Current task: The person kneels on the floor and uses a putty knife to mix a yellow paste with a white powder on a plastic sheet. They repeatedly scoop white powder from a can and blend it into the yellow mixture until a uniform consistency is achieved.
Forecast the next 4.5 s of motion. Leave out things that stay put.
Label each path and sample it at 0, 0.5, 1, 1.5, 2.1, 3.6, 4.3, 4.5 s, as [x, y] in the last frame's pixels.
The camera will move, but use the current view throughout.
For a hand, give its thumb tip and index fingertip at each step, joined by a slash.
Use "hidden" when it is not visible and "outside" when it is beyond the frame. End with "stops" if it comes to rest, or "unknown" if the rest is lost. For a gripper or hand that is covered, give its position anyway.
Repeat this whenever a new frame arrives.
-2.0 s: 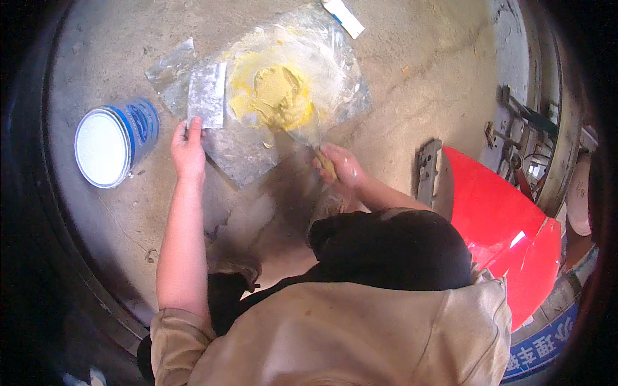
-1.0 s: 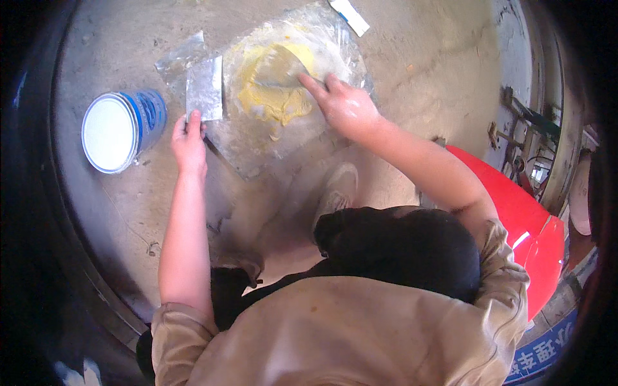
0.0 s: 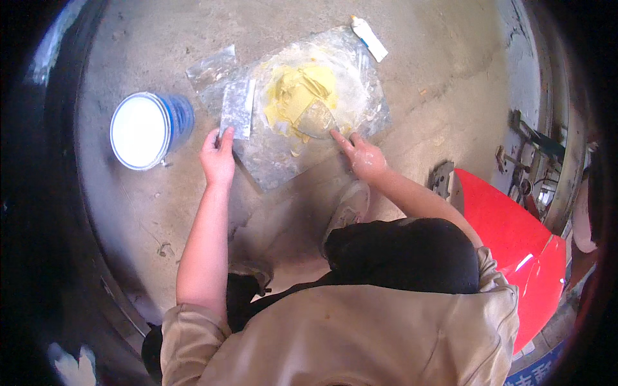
putty-stained metal scraper: [238, 109] [268, 135] [249, 139] stops
dark metal scraper: [211, 67] [211, 67] [211, 67] [211, 64] [223, 51] [340, 83] [314, 91] [308, 102]
round white can lid: [139, 131] [139, 131] [139, 131] [139, 131] [139, 131] [146, 128] [165, 223] [171, 210]
left hand: [229, 130]/[227, 130] [245, 154]/[249, 147] [230, 155]/[228, 154] [226, 84]/[203, 79] [224, 60]/[194, 69] [174, 145]/[120, 101] [186, 242]/[151, 201] [192, 217]/[156, 187]
right hand: [350, 153]/[332, 129] [351, 152]/[340, 127] [344, 165]/[344, 139] [350, 125]/[348, 102] [337, 131]/[336, 112] [350, 103]/[352, 97] [349, 100]/[342, 85] [343, 106]/[336, 91]

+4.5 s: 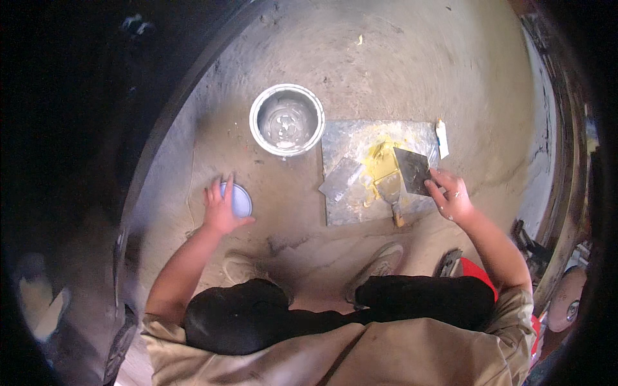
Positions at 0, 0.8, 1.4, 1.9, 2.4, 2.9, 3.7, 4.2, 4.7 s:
dark metal scraper: [413, 171] [400, 170] [403, 184] [362, 195] hidden hidden [292, 191] [275, 184] [263, 174]
blue metal can: [287, 120] [287, 120] [287, 120] [312, 174] [313, 173] [317, 173] [304, 170] [287, 170] [279, 164]
left hand: [249, 218]/[231, 173] [250, 140]/[248, 140] [258, 113]/[260, 121] [288, 163]/[283, 161] [303, 166]/[297, 161] [281, 148]/[284, 145] [262, 148]/[265, 143] [245, 150]/[253, 145] [239, 149]/[247, 146]
right hand: [430, 183]/[429, 171] [417, 185]/[415, 173] [422, 191]/[419, 180] [396, 209]/[379, 190] [330, 195]/[325, 187] [307, 188]/[306, 180] [283, 179]/[285, 177] [276, 176]/[275, 175] [267, 165]/[268, 165]

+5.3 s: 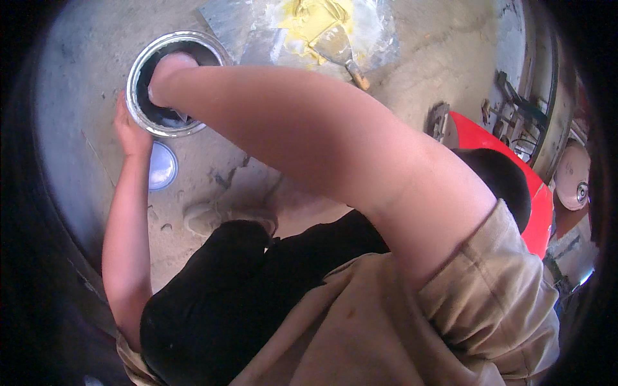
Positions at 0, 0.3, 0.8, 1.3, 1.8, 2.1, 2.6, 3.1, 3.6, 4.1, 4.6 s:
dark metal scraper: [179, 115] [179, 106] [172, 100] [172, 93] [231, 103] [405, 40] [356, 31] [394, 60] [328, 24] [182, 65] [169, 91]
blue metal can: [178, 83] [180, 82] [179, 80] [184, 78] [192, 80] [186, 92] [162, 106] [164, 107] [197, 87] [202, 67] [192, 66]
left hand: [133, 98]/[133, 85] [132, 97]/[138, 85] [136, 96]/[139, 84] [139, 97]/[143, 85] [144, 99]/[146, 88] [133, 106]/[140, 98] [123, 135]/[122, 126] [122, 127]/[122, 119] [132, 101]/[139, 100] [138, 83]/[140, 88] [124, 81]/[129, 85]
right hand: [158, 94]/[165, 87] [165, 94]/[170, 89] [168, 95]/[178, 90] [175, 88]/[184, 82] [245, 103]/[241, 97] [416, 49]/[401, 38] [362, 60]/[358, 35] [402, 74]/[395, 53] [370, 31]/[342, 11] [211, 98]/[205, 88] [184, 78]/[181, 69]

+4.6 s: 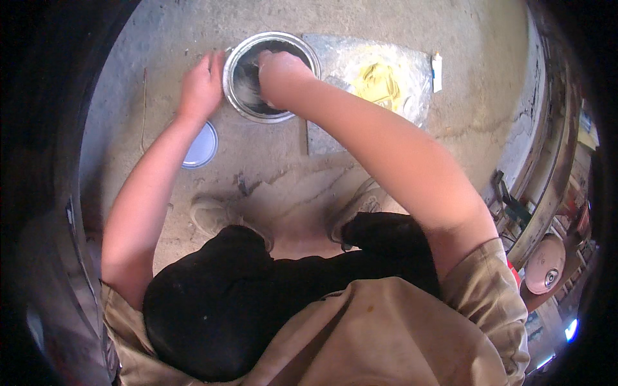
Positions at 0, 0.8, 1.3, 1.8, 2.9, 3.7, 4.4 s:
dark metal scraper: [250, 87] hidden hidden hidden [262, 86] [425, 116] [405, 145]
blue metal can: [271, 77] [278, 82] [277, 83] [275, 82] [275, 84] [241, 90] [231, 90]
left hand: [223, 54]/[218, 60] [226, 59]/[225, 58] [223, 69]/[229, 66] [223, 66]/[229, 66] [229, 61]/[231, 67] [197, 71]/[204, 71] [190, 74]/[197, 73]
right hand: [270, 85]/[268, 75] [256, 71]/[264, 73] [252, 73]/[259, 75] [244, 84]/[247, 82] [274, 83]/[278, 76] [431, 125]/[429, 109] [413, 154]/[409, 135]

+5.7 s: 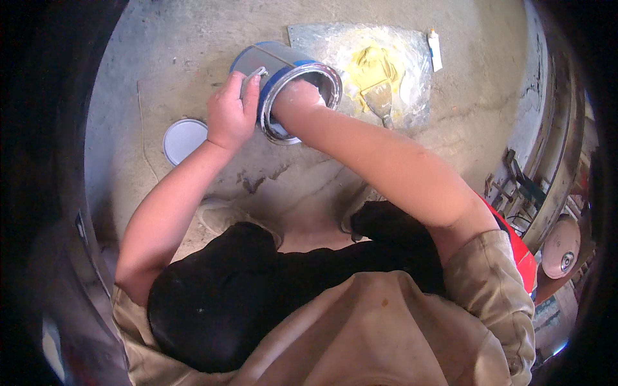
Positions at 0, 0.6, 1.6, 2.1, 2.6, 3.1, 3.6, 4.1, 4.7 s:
dark metal scraper: hidden hidden [255, 78] [271, 75] [245, 75] [221, 121] [416, 96] [425, 81] [406, 66]
blue metal can: [285, 89] [285, 94] [285, 93] [275, 88] [266, 89] [248, 75] [233, 83] [226, 82] [226, 82]
left hand: [258, 80]/[249, 85] [245, 87]/[240, 91] [226, 81]/[228, 85] [215, 87]/[217, 92] [202, 83]/[207, 89] [192, 78]/[198, 85] [180, 88]/[183, 85] [133, 89]/[138, 94] [139, 79]/[145, 83]
right hand: [284, 112]/[282, 106] [263, 108]/[261, 104] [269, 71]/[260, 61] [284, 67]/[281, 58] [261, 72]/[255, 73] [234, 115]/[234, 119] [428, 108]/[431, 99] [424, 93]/[430, 92] [405, 84]/[404, 83]

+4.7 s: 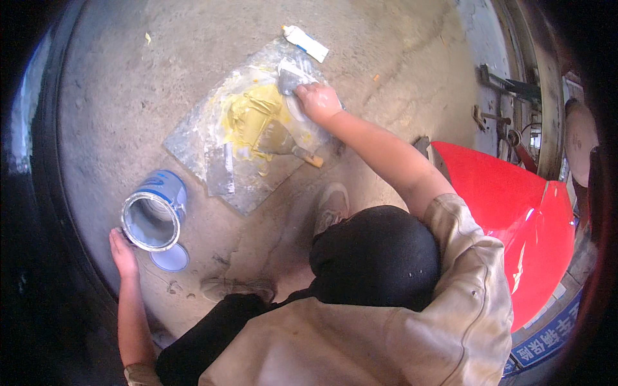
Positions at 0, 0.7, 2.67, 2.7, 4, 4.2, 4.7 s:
dark metal scraper: [293, 79] [309, 88] [174, 195] [174, 195] [179, 201] stops
blue metal can: [155, 210] [155, 210] [169, 199] stops
left hand: [112, 231]/[119, 226] [113, 235]/[124, 232] [142, 211]/[140, 204] [142, 211]/[138, 202] [146, 210]/[143, 196] stops
right hand: [302, 97]/[302, 96] [326, 95]/[328, 85] [175, 183]/[183, 178] [175, 185]/[182, 179] [169, 191]/[180, 184] [169, 201]/[178, 194] [174, 189]/[182, 182]

